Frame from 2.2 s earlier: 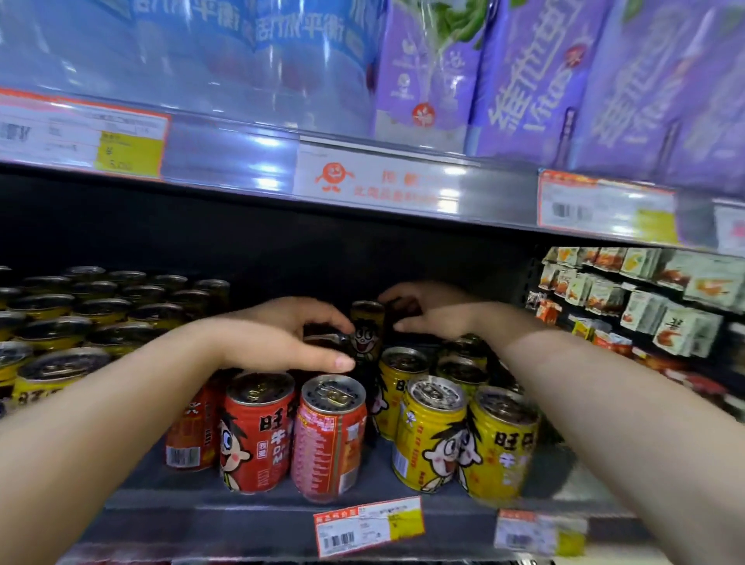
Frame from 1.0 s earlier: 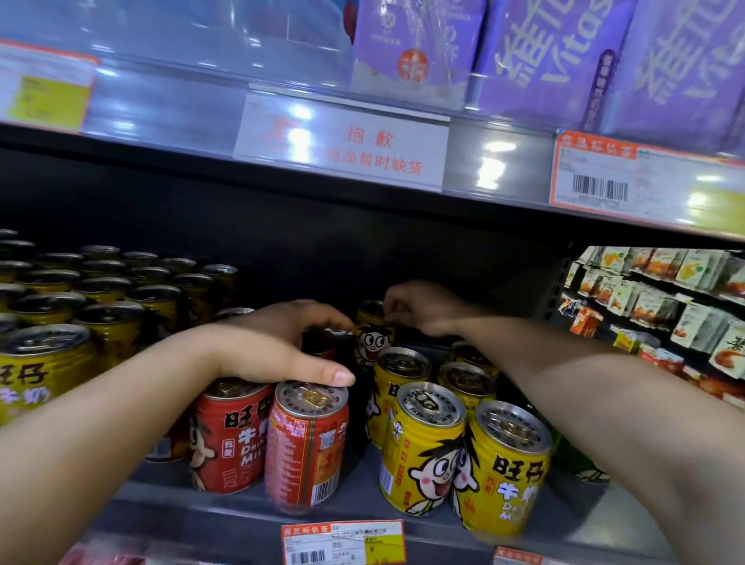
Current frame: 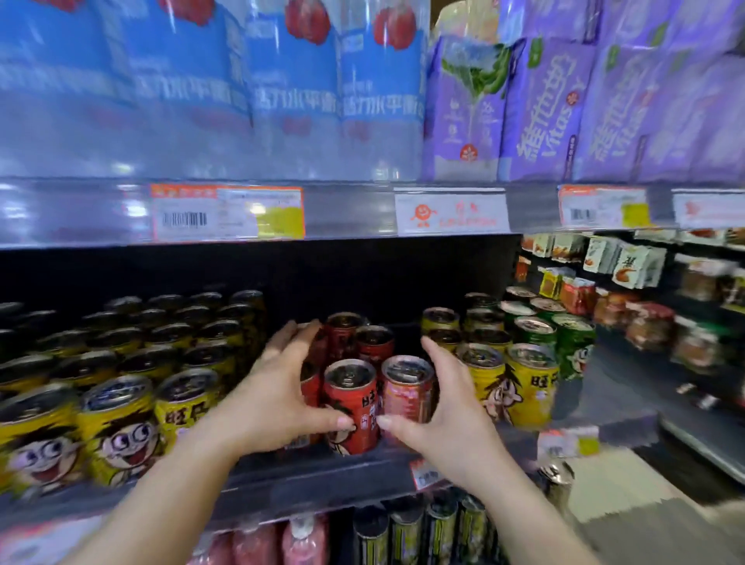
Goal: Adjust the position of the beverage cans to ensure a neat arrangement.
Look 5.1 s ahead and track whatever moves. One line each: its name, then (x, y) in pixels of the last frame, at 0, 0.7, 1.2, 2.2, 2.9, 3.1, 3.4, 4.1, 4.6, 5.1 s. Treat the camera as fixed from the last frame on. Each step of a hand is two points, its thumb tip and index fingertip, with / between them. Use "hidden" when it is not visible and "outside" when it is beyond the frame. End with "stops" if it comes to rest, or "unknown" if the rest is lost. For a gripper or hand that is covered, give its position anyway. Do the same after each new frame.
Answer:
red milk can: (352, 405) (353, 388) (351, 389) (351, 389) (354, 385) (356, 381) (318, 396) (346, 393) stops
red milk can: (406, 400) (405, 394) (405, 391) (404, 393) (404, 388) (402, 390) (373, 393) stops
red milk can: (305, 396) (304, 372) (314, 355) (311, 363) (320, 355) (316, 344) stops
yellow milk can: (482, 379) (482, 379) (482, 379) (482, 379) (482, 379) (482, 379) (482, 379) (482, 379) (485, 385) (441, 380)
yellow milk can: (530, 386) (530, 386) (530, 386) (530, 386) (530, 386) (530, 386) (530, 386) (530, 386) (533, 384) (485, 381)
left hand: (356, 426)/(325, 316) (339, 409)/(295, 330) (333, 374)/(299, 314) (307, 380)/(308, 342) (355, 381)/(316, 325) (379, 404)/(346, 346) (336, 418)/(297, 346) (392, 394)/(350, 330) (506, 401)/(450, 342) (452, 393)/(413, 332)
right hand: (376, 419)/(423, 331) (392, 418)/(426, 345) (386, 416)/(417, 346) (374, 335)/(367, 340) (389, 371)/(388, 324) (384, 401)/(398, 330) (352, 401)/(381, 329) (427, 390)/(428, 341) (522, 407)/(550, 342) (480, 406)/(494, 343)

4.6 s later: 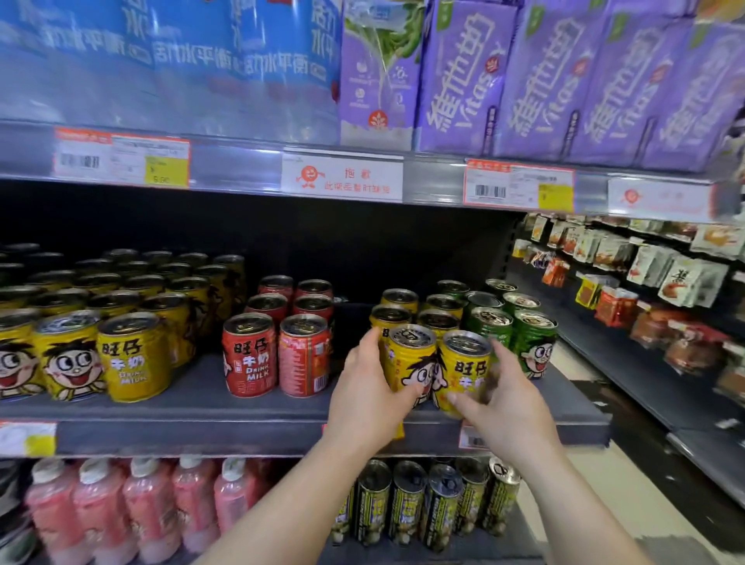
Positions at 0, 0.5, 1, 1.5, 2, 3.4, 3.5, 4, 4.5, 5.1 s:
yellow milk can: (409, 365) (373, 352) (379, 357) (388, 362) (388, 361) (377, 365) stops
yellow milk can: (463, 373) (417, 363) (425, 364) (432, 364) stops
yellow milk can: (390, 319) (390, 319) (390, 319) (390, 319) (385, 310) (372, 309) stops
yellow milk can: (438, 323) (438, 323) (438, 323) (438, 323) (431, 313) (414, 317) stops
yellow milk can: (399, 299) (399, 299) (399, 299) (399, 299) (399, 299) (399, 299) (399, 299) (393, 298) (369, 294) (362, 293)
yellow milk can: (443, 305) (443, 305) (443, 305) (443, 305) (443, 305) (444, 310) (442, 310) (431, 303) (406, 295) (402, 297)
left hand: (426, 383)/(384, 319) (380, 369)/(350, 304) (388, 371)/(357, 306) (402, 371)/(350, 311) (419, 357)/(380, 311) (400, 315)/(386, 284) (404, 302)/(388, 286) (375, 291)/(384, 291) (352, 291)/(362, 288) (352, 300)/(355, 272)
right hand: (444, 392)/(493, 334) (402, 384)/(434, 327) (413, 387)/(442, 326) (419, 381)/(445, 320) (424, 336)/(427, 303) (448, 306)/(447, 292) (447, 306)/(446, 294) (435, 299)/(435, 295) (424, 295)/(408, 292) (437, 292)/(416, 283)

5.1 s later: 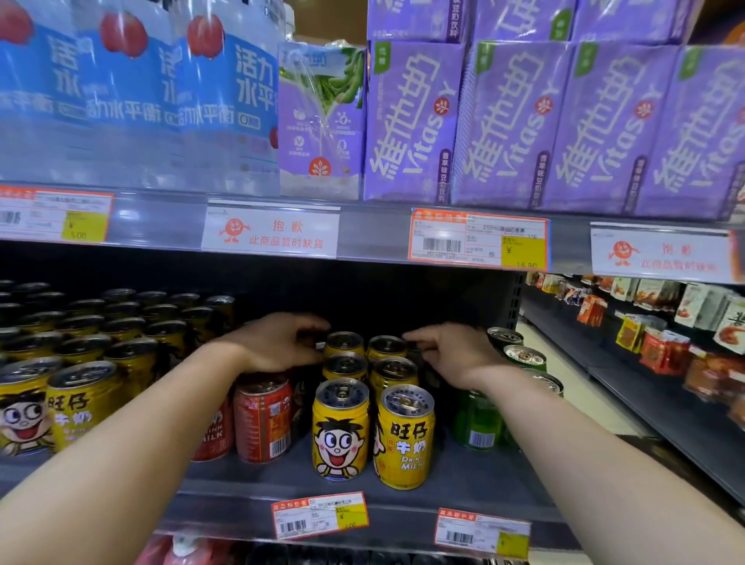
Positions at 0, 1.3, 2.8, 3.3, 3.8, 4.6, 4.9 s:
green milk can: (477, 419) (498, 438) (482, 436) stops
green milk can: (542, 384) (545, 443) (542, 450) stops
green milk can: (481, 360) (481, 360) (468, 369) (460, 369) (465, 340) (468, 357) (475, 361)
green milk can: (524, 359) (524, 359) (517, 382) (520, 378) (513, 364) hidden hidden
left hand: (326, 353)/(334, 321) (494, 441)/(487, 374) (442, 380)/(466, 365) (474, 390)/(460, 343) (456, 348)/(442, 313) (461, 387)/(446, 344) (469, 374)/(457, 347)
right hand: (423, 346)/(400, 334) (536, 448)/(540, 385) (531, 426)/(516, 370) (530, 421)/(513, 362) (496, 376)/(485, 325) (498, 379)/(486, 338) (476, 380)/(467, 349)

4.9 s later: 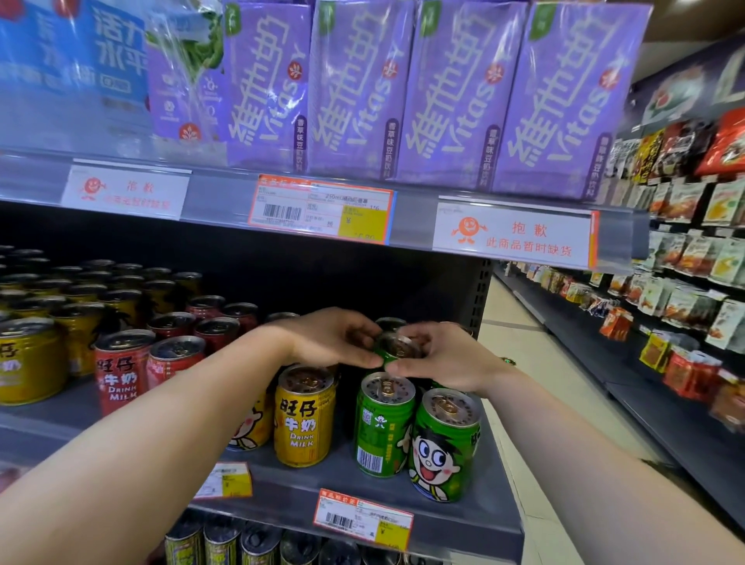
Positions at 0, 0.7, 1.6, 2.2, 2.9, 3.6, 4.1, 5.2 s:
green milk can: (391, 325) (391, 325) (395, 333) (399, 340) stops
green milk can: (453, 336) (453, 336) (448, 342) (442, 350) stops
left hand: (382, 362)/(385, 335) (395, 359)/(391, 359) (382, 342)/(388, 328) (377, 335)/(392, 332) (384, 427)/(400, 366) (393, 430)/(381, 387) (398, 429)/(375, 391) (388, 396)/(370, 354)
right hand: (387, 368)/(394, 338) (454, 353)/(445, 363) (437, 363)/(448, 340) (461, 399)/(444, 353) (471, 384)/(460, 371) (495, 375)/(481, 363) (437, 425)/(452, 388) (427, 416)/(446, 387)

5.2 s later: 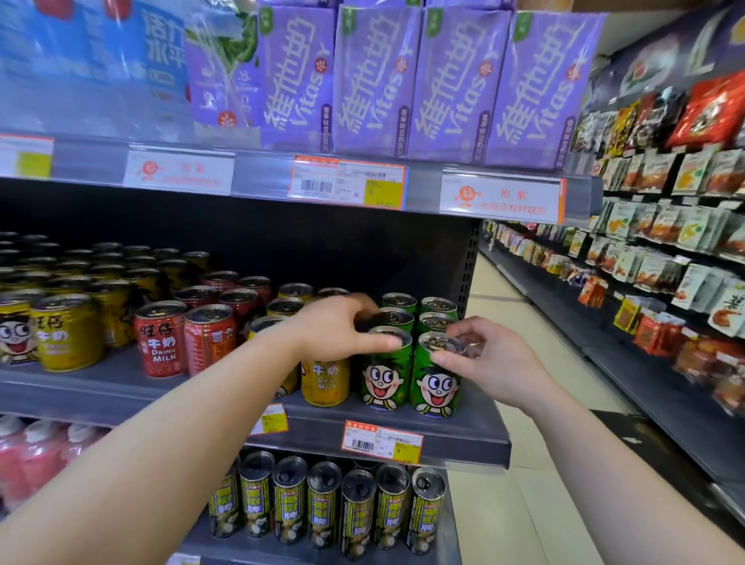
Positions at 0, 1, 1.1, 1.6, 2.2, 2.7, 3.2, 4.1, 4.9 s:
yellow milk can: (274, 350) (268, 355) (267, 356) (262, 357) (272, 358) (264, 376) stops
yellow milk can: (325, 377) (332, 368) (330, 367) (322, 360) (322, 361) (318, 360) (314, 345) stops
left hand: (400, 338)/(378, 310) (283, 353)/(277, 317) (281, 351)/(279, 318) (264, 350)/(277, 317) (262, 371)/(273, 316) (224, 363)/(231, 305) (167, 350)/(190, 294) (156, 369)/(169, 326) (159, 370)/(171, 325)
right hand: (431, 354)/(444, 333) (304, 352)/(345, 320) (301, 349)/(339, 326) (301, 350)/(331, 329) (316, 362)/(335, 326) (319, 355)/(331, 314) (200, 336)/(219, 292) (166, 327)/(231, 303) (167, 336)/(230, 304)

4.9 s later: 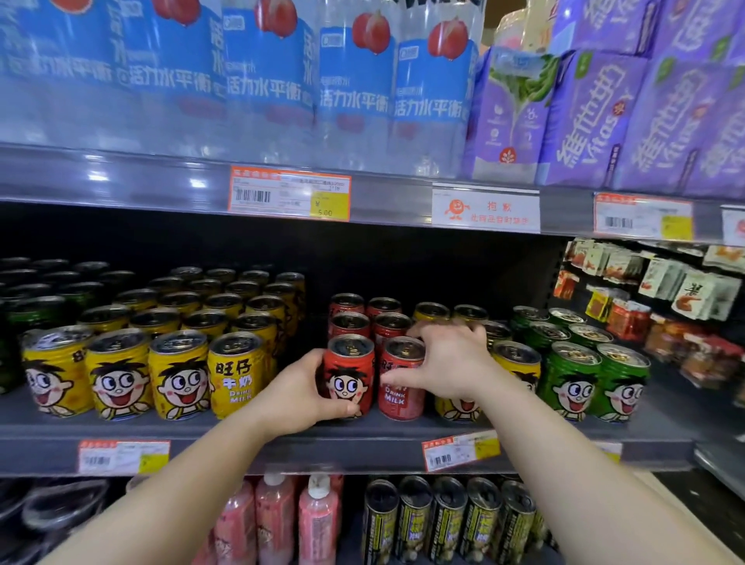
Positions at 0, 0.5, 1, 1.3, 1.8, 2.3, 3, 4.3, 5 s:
yellow milk can: (458, 403) (458, 403) (458, 403) (458, 403) (458, 403) (458, 403) (459, 383) stops
left hand: (360, 408)/(346, 358) (350, 405)/(333, 357) (353, 409)/(332, 359) (354, 407)/(333, 357) (363, 416)/(347, 353) (363, 411)/(357, 363) (352, 404)/(327, 363) (351, 403)/(332, 366) (372, 394)/(342, 361)
right hand: (377, 372)/(403, 331) (387, 380)/(399, 324) (379, 379)/(406, 329) (382, 371)/(408, 320) (384, 367)/(401, 324) (394, 363)/(403, 322) (450, 387)/(473, 333) (496, 396)/(523, 338) (474, 419)/(475, 373)

